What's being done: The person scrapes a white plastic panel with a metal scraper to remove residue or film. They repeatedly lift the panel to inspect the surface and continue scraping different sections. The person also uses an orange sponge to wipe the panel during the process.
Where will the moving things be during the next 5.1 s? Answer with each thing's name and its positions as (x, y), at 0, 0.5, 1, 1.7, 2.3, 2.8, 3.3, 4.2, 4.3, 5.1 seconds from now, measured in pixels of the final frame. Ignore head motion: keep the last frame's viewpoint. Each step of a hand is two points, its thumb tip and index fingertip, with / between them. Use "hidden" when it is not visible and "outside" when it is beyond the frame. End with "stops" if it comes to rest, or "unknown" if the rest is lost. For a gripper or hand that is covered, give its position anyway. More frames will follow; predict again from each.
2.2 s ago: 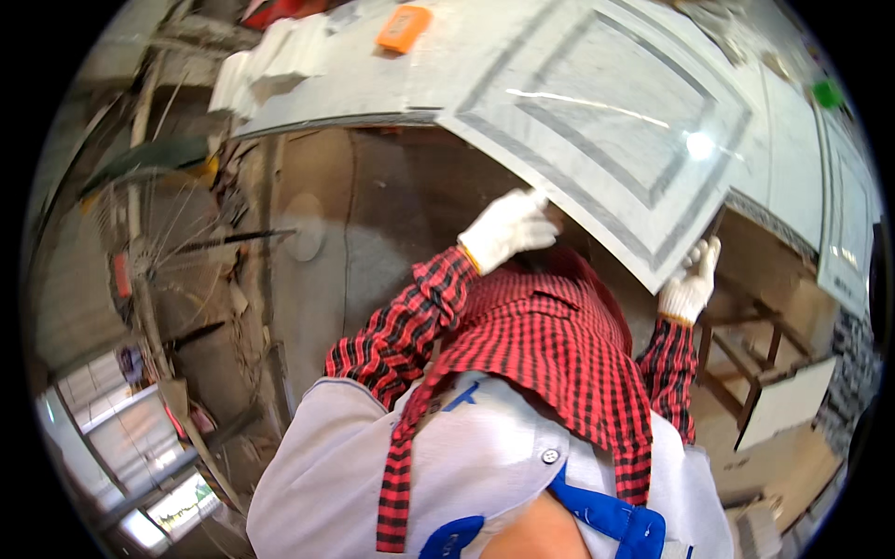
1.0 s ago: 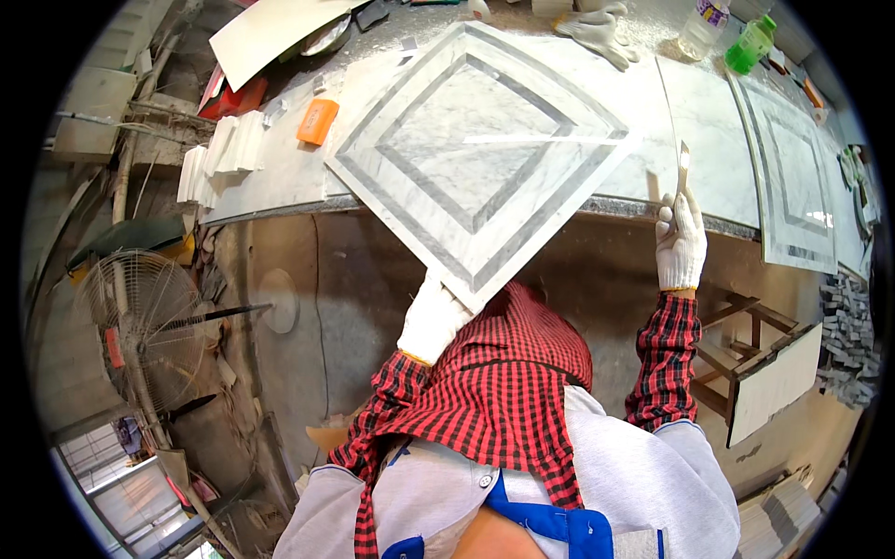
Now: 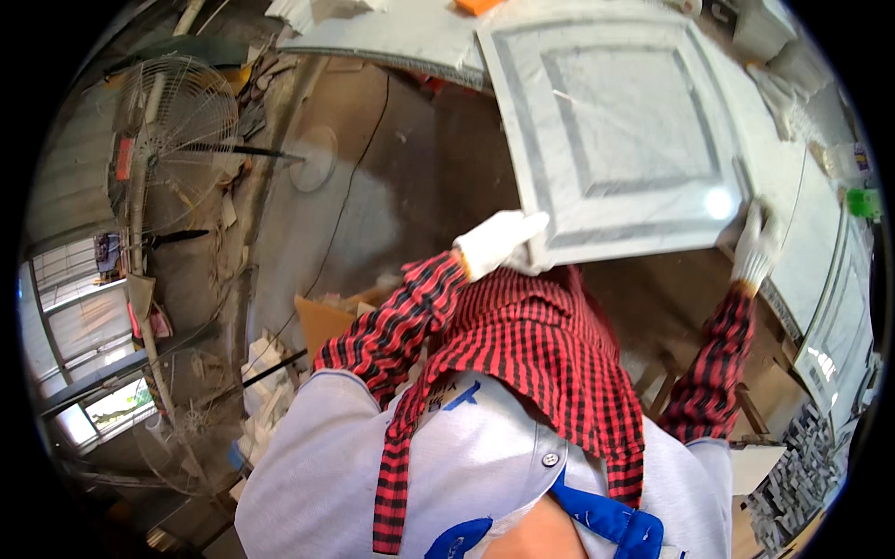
white marble panel with gray square inlays: (622, 123) (653, 154) (660, 145) (625, 114) (623, 123) (632, 128) (638, 119) (748, 173) (748, 168) (732, 160)
thin metal scraper blade: (745, 182) (712, 286) (752, 265) (742, 125) (741, 127) (751, 102) (747, 113) (779, 299) (780, 296) (754, 328)
left hand: (542, 219)/(549, 234) (522, 172)/(518, 180) (465, 153)/(499, 172) (516, 154)/(531, 169) (452, 91)/(467, 95) (540, 193)/(540, 180) (616, 238)/(615, 243) (579, 101)/(602, 131) (564, 105)/(592, 135) (600, 161)/(614, 169)
right hand: (756, 203)/(761, 200) (712, 316)/(717, 311) (752, 295)/(751, 287) (760, 151)/(760, 143) (756, 148)/(756, 143) (757, 113)/(760, 111) (765, 132)/(764, 126) (778, 322)/(780, 322) (778, 320)/(780, 320) (753, 345)/(751, 344)

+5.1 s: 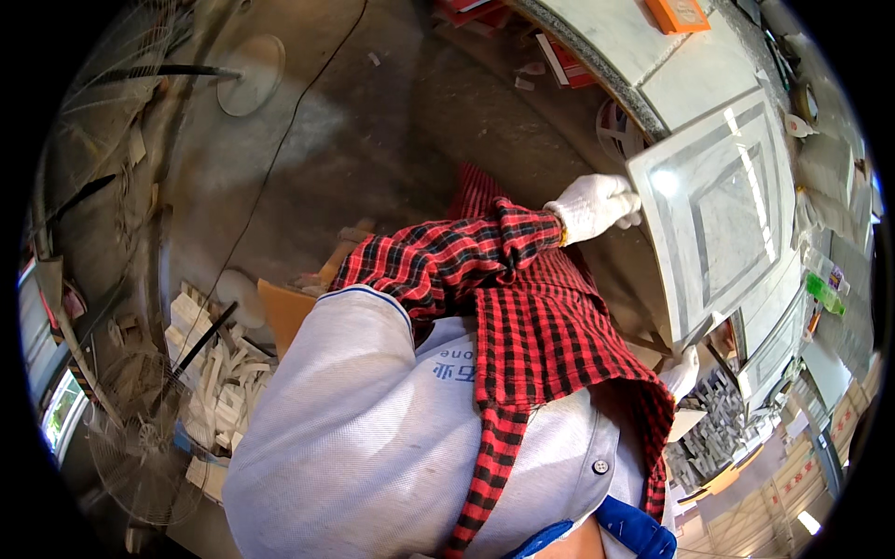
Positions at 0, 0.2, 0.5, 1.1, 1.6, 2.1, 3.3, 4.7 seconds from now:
white marble panel with gray square inlays: (724, 217) (730, 213) (735, 209) (728, 206) (730, 211) (730, 219) (732, 240) (749, 223)
thin metal scraper blade: (695, 333) (687, 322) (687, 313) (674, 314) (674, 323) (699, 320) hidden (757, 151)
left hand: (635, 199)/(638, 204) (646, 159)/(647, 170) (654, 135)/(651, 159) (647, 148)/(640, 158) (654, 171)/(645, 173) (667, 174)/(650, 176) (699, 163)/(685, 164) (722, 64)/(728, 46)
right hand: (693, 347)/(690, 343) (686, 342)/(685, 337) (683, 337)/(682, 330) (672, 334)/(664, 326) (667, 341)/(660, 338) (690, 342)/(674, 331) (658, 361)/(642, 348) (751, 176)/(748, 176)

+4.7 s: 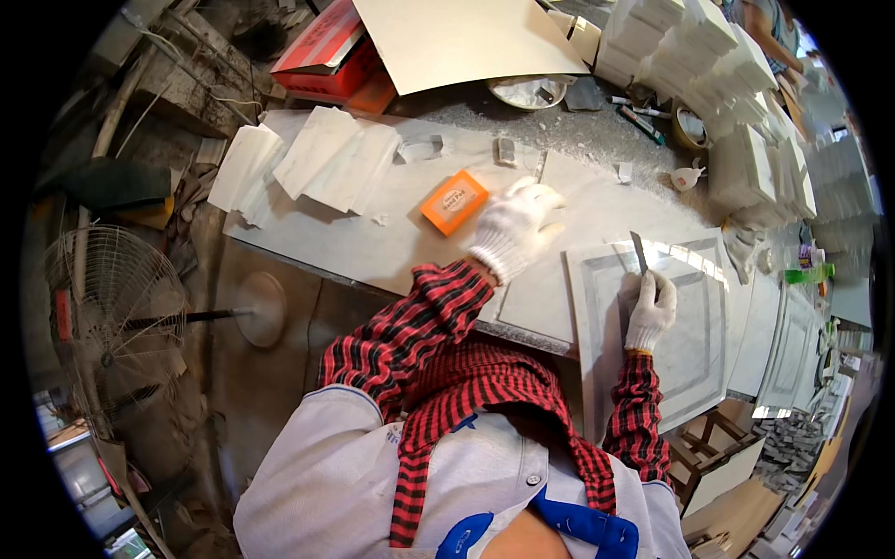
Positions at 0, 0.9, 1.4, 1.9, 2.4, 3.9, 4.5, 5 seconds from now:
thin metal scraper blade: (639, 256) (642, 256) (582, 268) (618, 295) (627, 289) stops
small gray sandpaper piece: (624, 173) (576, 253) (551, 304) (535, 299) (564, 296) (564, 317) (565, 320) (574, 300)
left hand: (559, 227)/(559, 202) (546, 256)/(559, 254) (527, 298)/(540, 297) (512, 300)/(520, 296) (540, 301)/(553, 296) (546, 320)/(557, 311) (546, 315)/(556, 299) (565, 303)/(560, 292)
right hand: (649, 276)/(649, 275) (650, 278)/(648, 273) (603, 280)/(595, 278) (638, 311)/(642, 303) (580, 298)/(576, 293) (568, 331)/(575, 321) (574, 324)/(563, 311) (574, 310)/(583, 297)

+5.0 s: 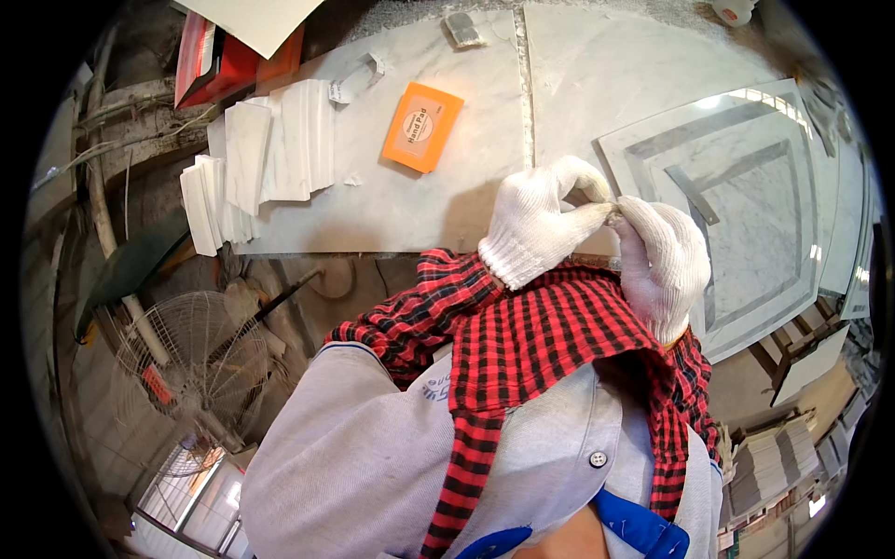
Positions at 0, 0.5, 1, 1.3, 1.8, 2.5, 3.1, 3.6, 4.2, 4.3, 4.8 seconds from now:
thin metal scraper blade: (692, 194) (692, 194) (692, 194) (692, 194) (692, 194) (692, 194) (692, 194) (692, 194) (692, 194) (725, 206) (676, 241)
small gray sandpaper piece: (614, 212) (567, 186) (592, 201) (575, 181) (581, 172) (597, 147) (599, 129) (564, 134) hidden hidden hidden
left hand: (607, 208)/(596, 194) (567, 194)/(563, 182) (577, 190)/(579, 147) (570, 186)/(583, 150) (573, 171)/(592, 163) (592, 143)/(603, 135) (587, 144)/(601, 114) (556, 143)/(574, 101) (578, 144)/(579, 97) stops
right hand: (620, 220)/(627, 204) (626, 256)/(643, 234) (615, 223)/(617, 208) (602, 205)/(596, 189) (597, 184)/(596, 169) (597, 162)/(608, 160) (620, 180)/(632, 159) (586, 148)/(590, 127) (698, 220)/(723, 192) (675, 231)/(706, 198) (632, 258)/(664, 225)

